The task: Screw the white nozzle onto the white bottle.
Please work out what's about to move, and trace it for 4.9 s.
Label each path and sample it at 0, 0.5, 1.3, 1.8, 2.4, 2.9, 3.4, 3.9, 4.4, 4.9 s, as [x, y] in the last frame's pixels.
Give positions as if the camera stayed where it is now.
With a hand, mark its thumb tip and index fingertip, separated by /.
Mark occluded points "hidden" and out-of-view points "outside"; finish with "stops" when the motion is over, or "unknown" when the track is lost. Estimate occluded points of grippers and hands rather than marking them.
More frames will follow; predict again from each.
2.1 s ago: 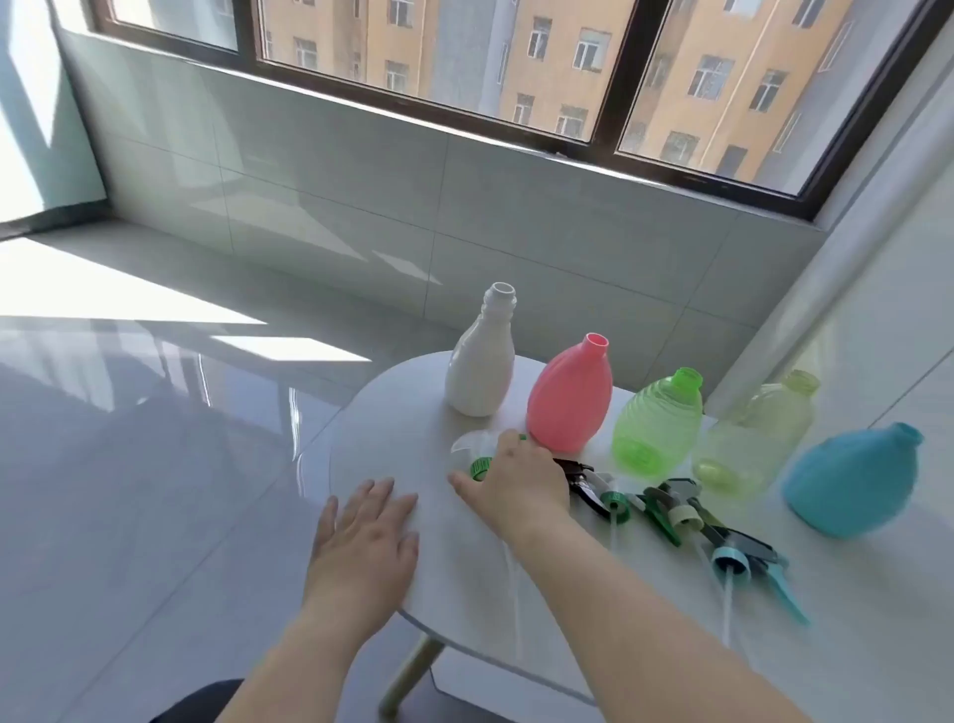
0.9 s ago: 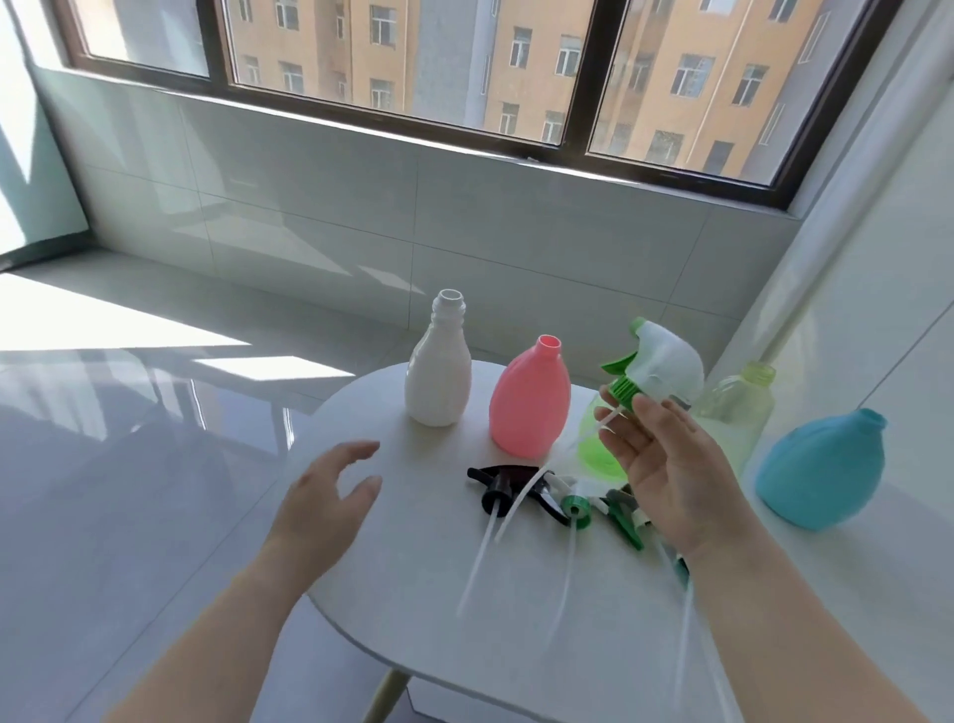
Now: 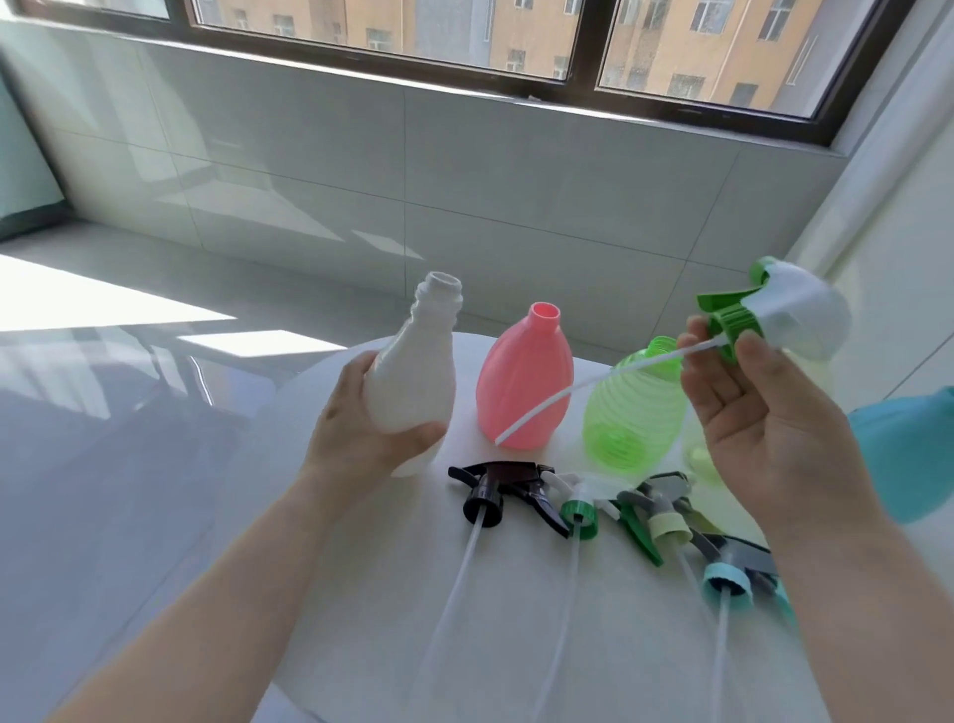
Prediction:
white bottle: [413, 382] [386, 490] [395, 496] [380, 481] [398, 460] [385, 465] [385, 467] [390, 461] [398, 459] [400, 474]
bulky white nozzle with green collar: [786, 309] [867, 224] [601, 264] [423, 311] [437, 302] [396, 309] [389, 316] [431, 312] [493, 332] [535, 283]
left hand: [446, 424]/[393, 349] [411, 583]/[328, 441] [420, 586]/[348, 462] [412, 554]/[345, 459] [419, 525]/[342, 426] [410, 525]/[337, 433] [409, 526]/[337, 437] [416, 528]/[337, 431] [419, 538]/[336, 427] [377, 568]/[359, 453]
right hand: [743, 340]/[722, 317] [780, 244]/[781, 224] [554, 348]/[537, 305] [403, 395]/[391, 357] [371, 367]/[398, 340] [331, 368]/[399, 351] [331, 380]/[388, 358] [357, 359]/[410, 352] [405, 348]/[399, 364] [437, 319]/[448, 320]

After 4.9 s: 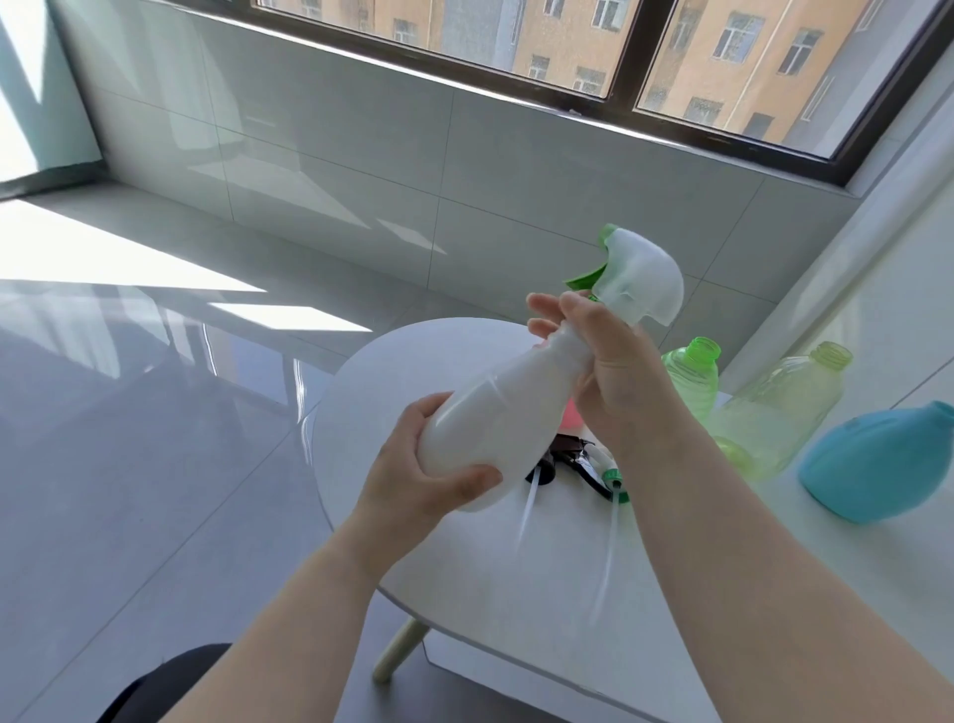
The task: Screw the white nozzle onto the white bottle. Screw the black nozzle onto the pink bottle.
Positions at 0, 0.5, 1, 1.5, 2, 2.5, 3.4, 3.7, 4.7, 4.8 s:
white bottle: [499, 420] [487, 431] [475, 430] [483, 342] [483, 344] [487, 336] stops
bulky white nozzle with green collar: [635, 277] [559, 292] [523, 294] [527, 225] stops
pink bottle: [571, 414] [571, 414] [571, 414] [571, 414] [571, 414] [571, 414] [571, 414] [571, 414] [703, 387] [718, 395]
black nozzle: [563, 456] [563, 456] [563, 456] [563, 456] [563, 456] [563, 456] [560, 418] [669, 376] [841, 446] [843, 446]
left hand: [497, 482]/[466, 401] [509, 497]/[471, 406] [500, 483]/[448, 407] [451, 449]/[433, 402] [458, 464]/[443, 416] [455, 459]/[445, 417] [453, 462]/[446, 422] [457, 466]/[450, 429] [613, 408]/[562, 332] [614, 415]/[571, 339]
right hand: [547, 299]/[558, 300] [483, 348]/[492, 355] [466, 366]/[464, 342] [481, 261]/[502, 254] [470, 282]/[498, 262] [544, 328]/[557, 310] [554, 421]/[562, 430] [668, 414]/[654, 407] [821, 474]/[807, 448] [821, 476]/[813, 451]

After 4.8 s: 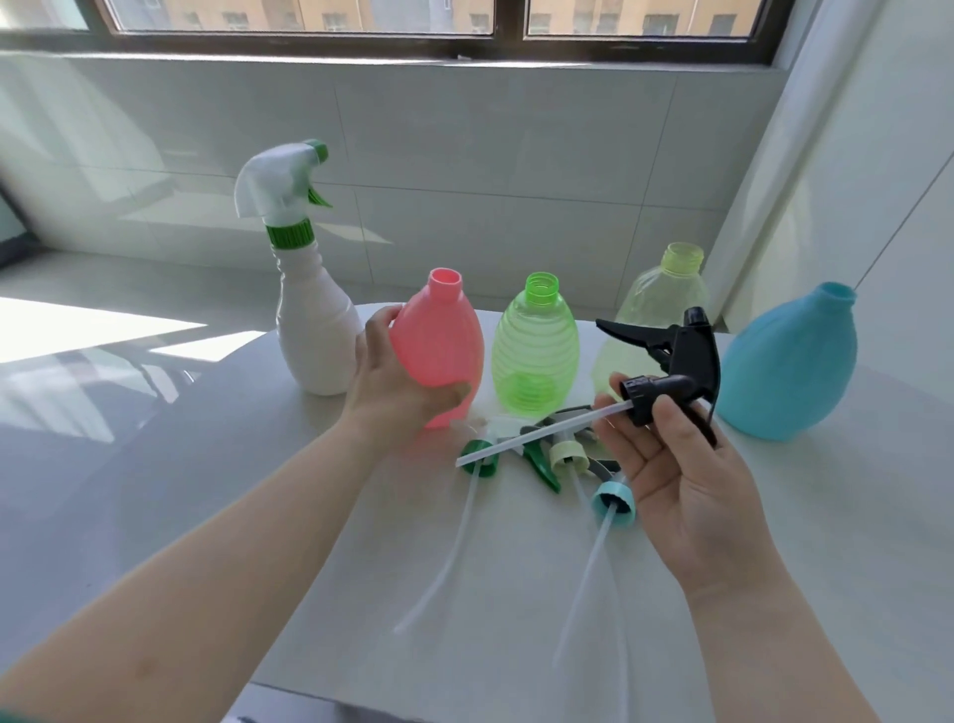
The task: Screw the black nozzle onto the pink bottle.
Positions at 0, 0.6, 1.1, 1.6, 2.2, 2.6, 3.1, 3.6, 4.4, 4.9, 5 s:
pink bottle: [438, 346] [305, 451] [287, 478] [290, 471] [290, 481] [280, 483] [278, 484] [274, 485] [265, 488] [268, 480] [282, 486]
black nozzle: [678, 365] [640, 244] [389, 231] [276, 323] [244, 344] [292, 339] [299, 361] [234, 359] [236, 335] [260, 320] [247, 322]
left hand: [465, 383]/[403, 307] [327, 527]/[240, 387] [323, 560]/[218, 425] [326, 539]/[223, 419] [318, 537]/[223, 433] [321, 539]/[221, 431] [291, 549]/[237, 414] [276, 555]/[237, 412] [266, 561]/[224, 414] [269, 583]/[218, 408] [288, 586]/[234, 422]
right hand: [656, 409]/[641, 380] [615, 280]/[580, 258] [385, 294]/[364, 277] [291, 393]/[262, 363] [247, 414]/[199, 401] [245, 410]/[263, 381] [233, 432]/[259, 364] [239, 419]/[265, 377] [237, 423]/[218, 394] [223, 416]/[218, 419] [217, 414]/[219, 421]

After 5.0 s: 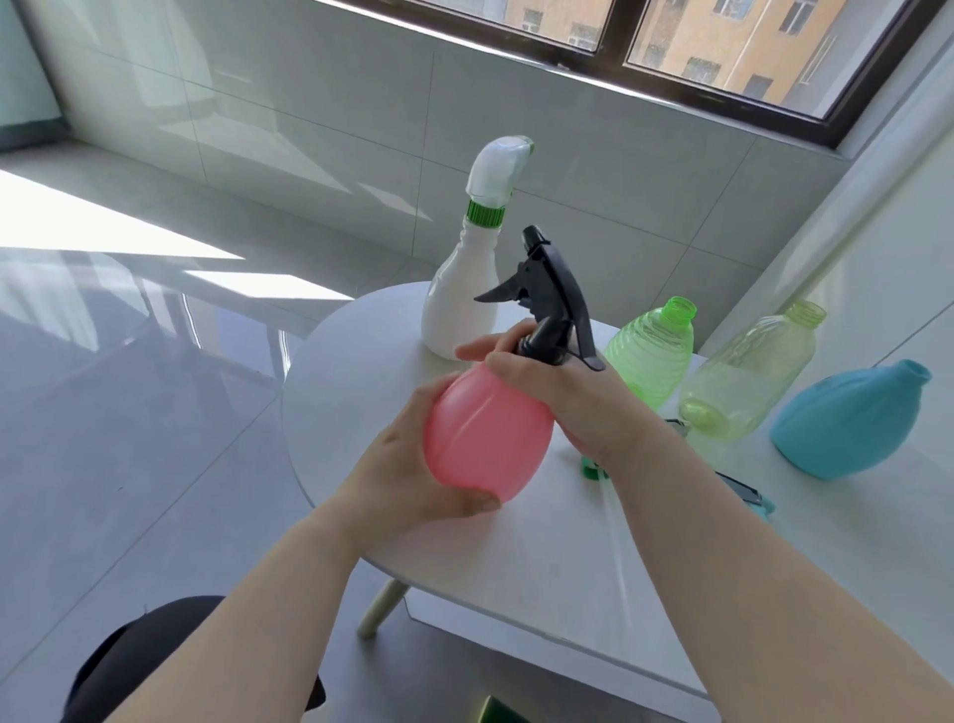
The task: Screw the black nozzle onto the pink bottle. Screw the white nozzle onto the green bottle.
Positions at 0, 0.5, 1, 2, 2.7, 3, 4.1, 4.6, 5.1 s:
pink bottle: [489, 431] [488, 444] [493, 440] [498, 443] [553, 337] [539, 337] [544, 330] stops
black nozzle: [546, 297] [514, 315] [523, 309] [535, 320] [601, 228] [584, 237] stops
slim white nozzle with green trigger: [592, 467] [592, 467] [592, 467] [592, 467] [592, 467] [592, 467] [599, 444] [748, 405] outside
left hand: [503, 510]/[475, 371] [509, 502]/[492, 361] [521, 480]/[488, 377] [518, 488]/[492, 385] [481, 451]/[466, 392] [483, 450]/[472, 403] [484, 449]/[472, 407] [480, 450]/[471, 422] [675, 397]/[662, 332]
right hand: [485, 362]/[503, 369] [468, 384]/[464, 380] [470, 370]/[474, 363] [502, 400]/[501, 377] [564, 267]/[568, 251] [552, 267]/[559, 254] [580, 459]/[583, 447] [698, 432]/[683, 428] [854, 476]/[842, 453]

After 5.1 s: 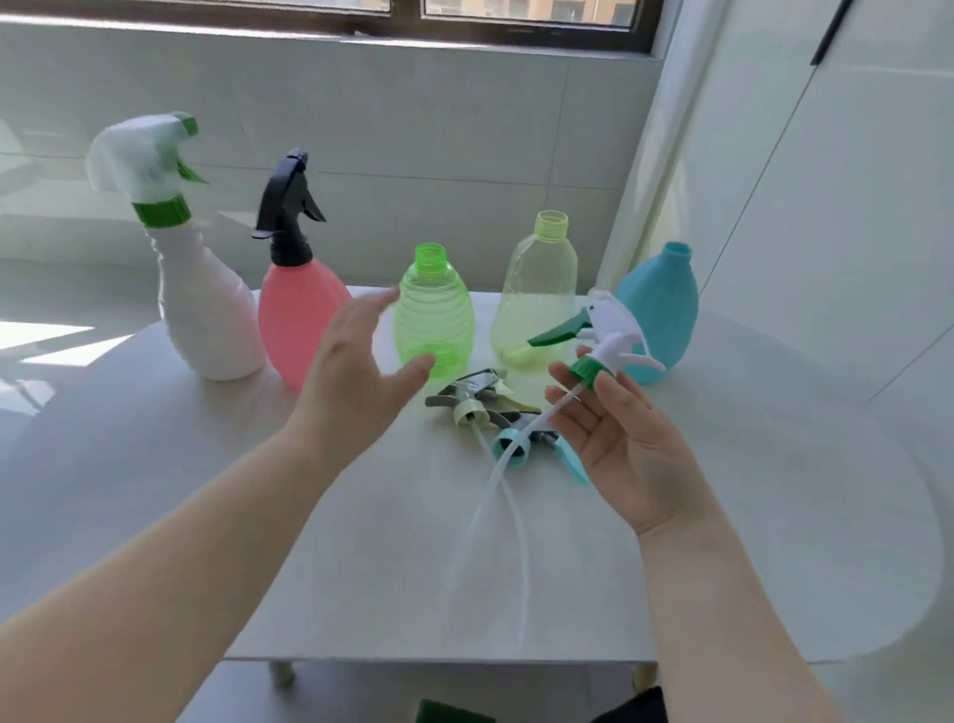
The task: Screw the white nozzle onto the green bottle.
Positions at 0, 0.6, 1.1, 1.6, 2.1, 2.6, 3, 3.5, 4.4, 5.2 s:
ribbed green bottle: [434, 315] [438, 310] [333, 383] [251, 448] [261, 434] [213, 458] [231, 453] [268, 437] [275, 453] [293, 441]
slim white nozzle with green trigger: [605, 335] [674, 348] [639, 354] [560, 247] [494, 207] [242, 266] [235, 275] [259, 314] [261, 307] [267, 310]
left hand: [424, 351]/[395, 285] [465, 320]/[397, 259] [383, 399]/[320, 281] [304, 473]/[228, 393] [321, 466]/[242, 378] [246, 494]/[222, 384] [282, 494]/[225, 388] [330, 483]/[239, 399] [315, 496]/[244, 393] [309, 489]/[252, 363]
right hand: [592, 381]/[577, 361] [647, 358]/[636, 337] [602, 361]/[600, 344] [521, 273]/[505, 242] [471, 261]/[457, 227] [263, 364]/[218, 317] [247, 372]/[219, 346] [219, 394]/[251, 347] [220, 390]/[243, 337] [242, 377]/[256, 347]

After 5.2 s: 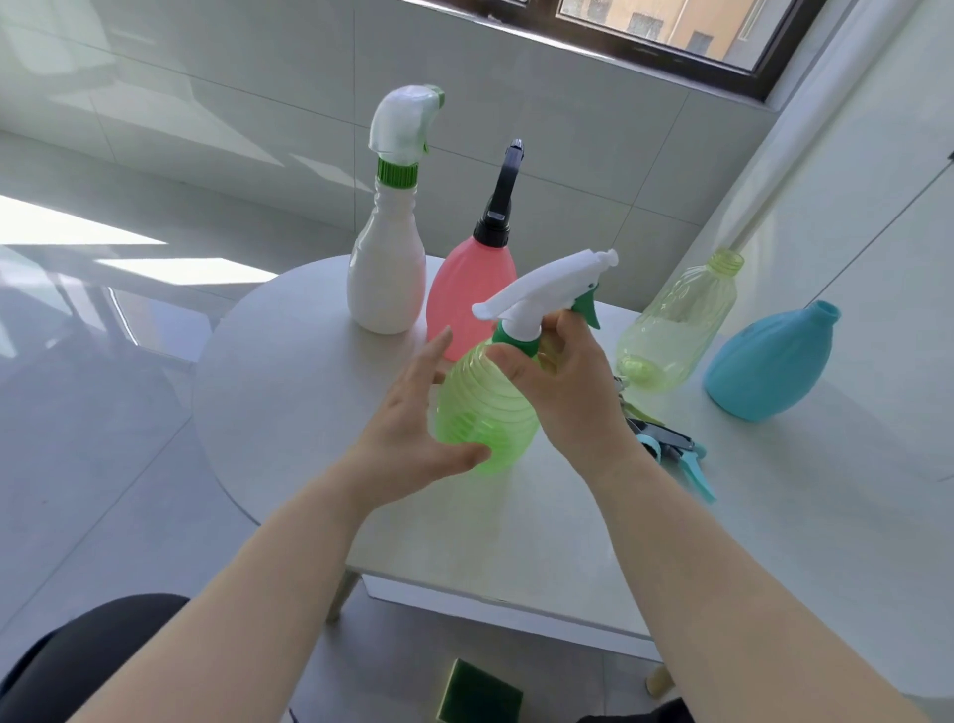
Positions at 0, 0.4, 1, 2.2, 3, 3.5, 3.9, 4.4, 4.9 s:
ribbed green bottle: [484, 407] [490, 401] [489, 401] [493, 385] [506, 396] [516, 398] [582, 307] [562, 322] [565, 319]
slim white nozzle with green trigger: [541, 295] [545, 296] [545, 293] [606, 277] [602, 280] [609, 286] [655, 207] [611, 227] [612, 228]
left hand: [489, 452]/[462, 331] [500, 451]/[482, 346] [500, 454]/[486, 346] [499, 458]/[476, 331] [519, 472]/[488, 367] [531, 481]/[467, 339] [516, 455]/[498, 396] stops
right hand: [480, 345]/[512, 323] [519, 340]/[511, 303] [502, 339]/[494, 315] [536, 317]/[526, 298] [523, 317]/[535, 323] [533, 312]/[546, 323] [594, 230]/[615, 230] [559, 252]/[585, 247] [586, 269]/[618, 257]

